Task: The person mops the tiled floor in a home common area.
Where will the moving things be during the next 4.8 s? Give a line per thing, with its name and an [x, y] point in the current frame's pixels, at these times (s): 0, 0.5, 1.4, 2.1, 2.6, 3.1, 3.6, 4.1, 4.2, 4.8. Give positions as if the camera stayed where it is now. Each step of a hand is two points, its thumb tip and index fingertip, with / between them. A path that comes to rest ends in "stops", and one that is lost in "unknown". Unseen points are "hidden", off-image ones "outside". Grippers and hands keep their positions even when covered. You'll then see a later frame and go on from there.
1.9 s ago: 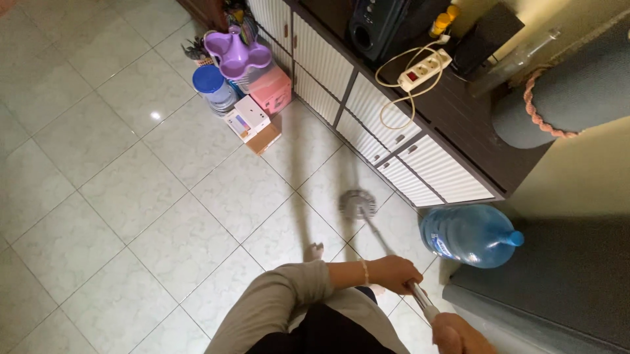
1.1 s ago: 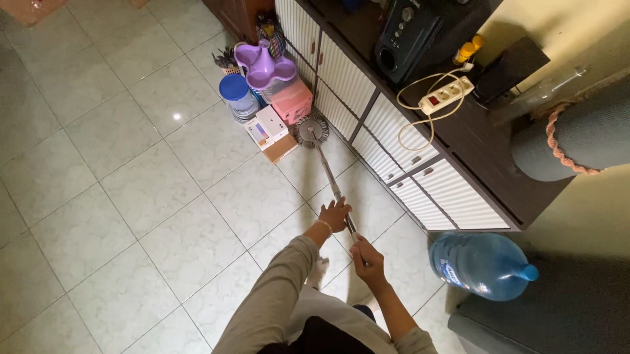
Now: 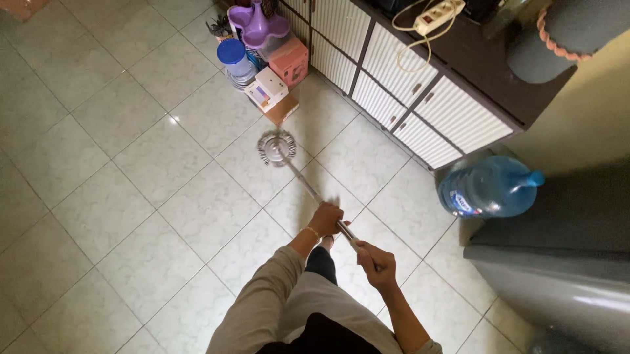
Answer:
spin mop with metal handle: [313, 193] [302, 234] [302, 324] [228, 258] [239, 307] [201, 263] [189, 219] [260, 299] [276, 321] [275, 291]
left hand: [351, 224]/[339, 222] [341, 265]/[330, 262] outside [272, 286]/[262, 285] [291, 341]/[281, 333] [264, 286]/[254, 288] [238, 242]/[231, 239] [308, 339]/[294, 332] outside [320, 323]/[304, 318]
right hand: [362, 250]/[359, 260] [352, 311]/[349, 324] outside outside outside outside [199, 296]/[202, 301] outside outside outside

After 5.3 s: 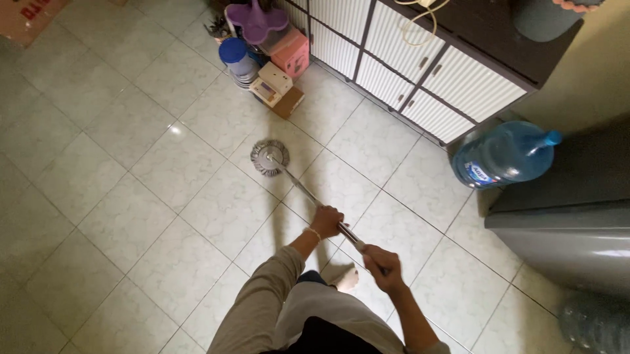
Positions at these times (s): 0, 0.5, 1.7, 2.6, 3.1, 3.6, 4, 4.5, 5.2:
spin mop with metal handle: [310, 196] [420, 223] [401, 116] [430, 100] [410, 106] [384, 105] [439, 104] [381, 106] [414, 95]
left hand: [349, 225]/[338, 224] [447, 269]/[442, 266] [446, 144]/[434, 145] [465, 108]/[458, 110] [438, 122]/[434, 123] [422, 122]/[410, 115] [483, 116]/[469, 125] [412, 125]/[405, 118] [452, 105]/[442, 115]
right hand: [367, 256]/[368, 264] [507, 300]/[495, 309] [499, 100]/[493, 118] [538, 51]/[537, 64] [521, 85]/[517, 94] [470, 100]/[469, 105] [578, 64]/[570, 83] [463, 101]/[463, 107] [528, 61]/[521, 77]

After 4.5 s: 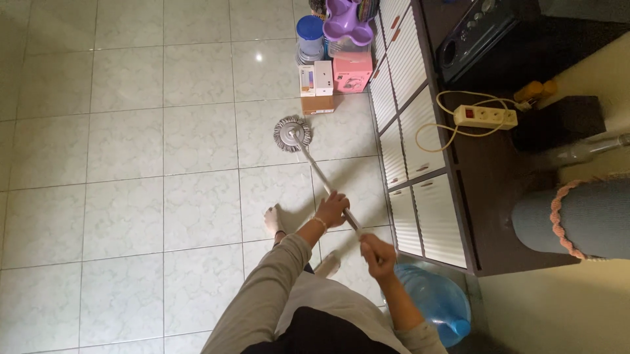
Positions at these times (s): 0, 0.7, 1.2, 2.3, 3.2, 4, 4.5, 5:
spin mop with metal handle: [324, 180] [340, 198] [298, 111] [301, 51] [311, 65] [366, 90] [365, 87] [300, 92]
left hand: [347, 217]/[348, 208] [378, 235]/[364, 235] [322, 154]/[320, 148] [330, 97]/[322, 93] [340, 110]/[331, 108] [384, 141]/[376, 139] [382, 135]/[369, 133] [339, 138]/[337, 134]
right hand: [366, 242]/[364, 247] [408, 267]/[400, 273] [324, 159]/[325, 164] [330, 78]/[340, 86] [344, 97]/[349, 105] [381, 119]/[392, 131] [376, 120]/[381, 131] [355, 80]/[359, 101]

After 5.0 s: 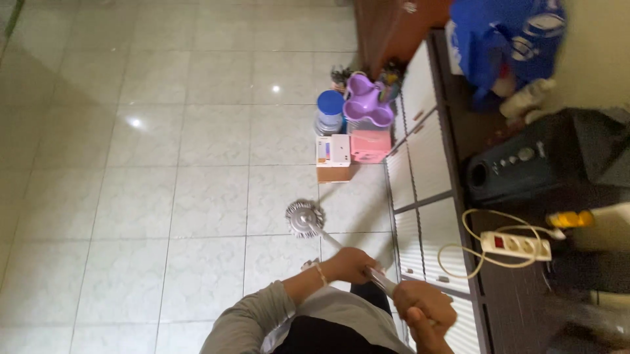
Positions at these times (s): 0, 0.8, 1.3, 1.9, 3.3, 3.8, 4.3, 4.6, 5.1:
spin mop with metal handle: [336, 245] [251, 223] outside outside [44, 330] outside outside outside outside
left hand: [370, 278]/[367, 271] [300, 214]/[290, 224] [208, 309]/[210, 323] outside [123, 336]/[82, 337] [132, 332]/[131, 335] [25, 333]/[13, 341] outside outside
right hand: [413, 310]/[413, 320] [292, 237]/[304, 245] outside/[208, 345] outside [108, 314]/[101, 314] outside outside outside outside

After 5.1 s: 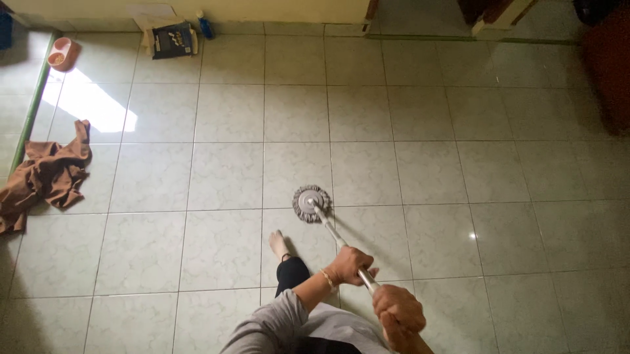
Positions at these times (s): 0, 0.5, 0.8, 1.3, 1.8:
spin mop with metal handle: [339, 241] [326, 177] [317, 216] [268, 189] [245, 162]
left hand: [375, 269]/[359, 270] [354, 211]/[345, 207] [370, 242]/[348, 244] [305, 212]/[297, 217] [266, 206]/[268, 185]
right hand: [383, 306]/[389, 317] [360, 225]/[362, 237] [390, 247]/[390, 263] [295, 224]/[302, 237] [262, 199]/[261, 197]

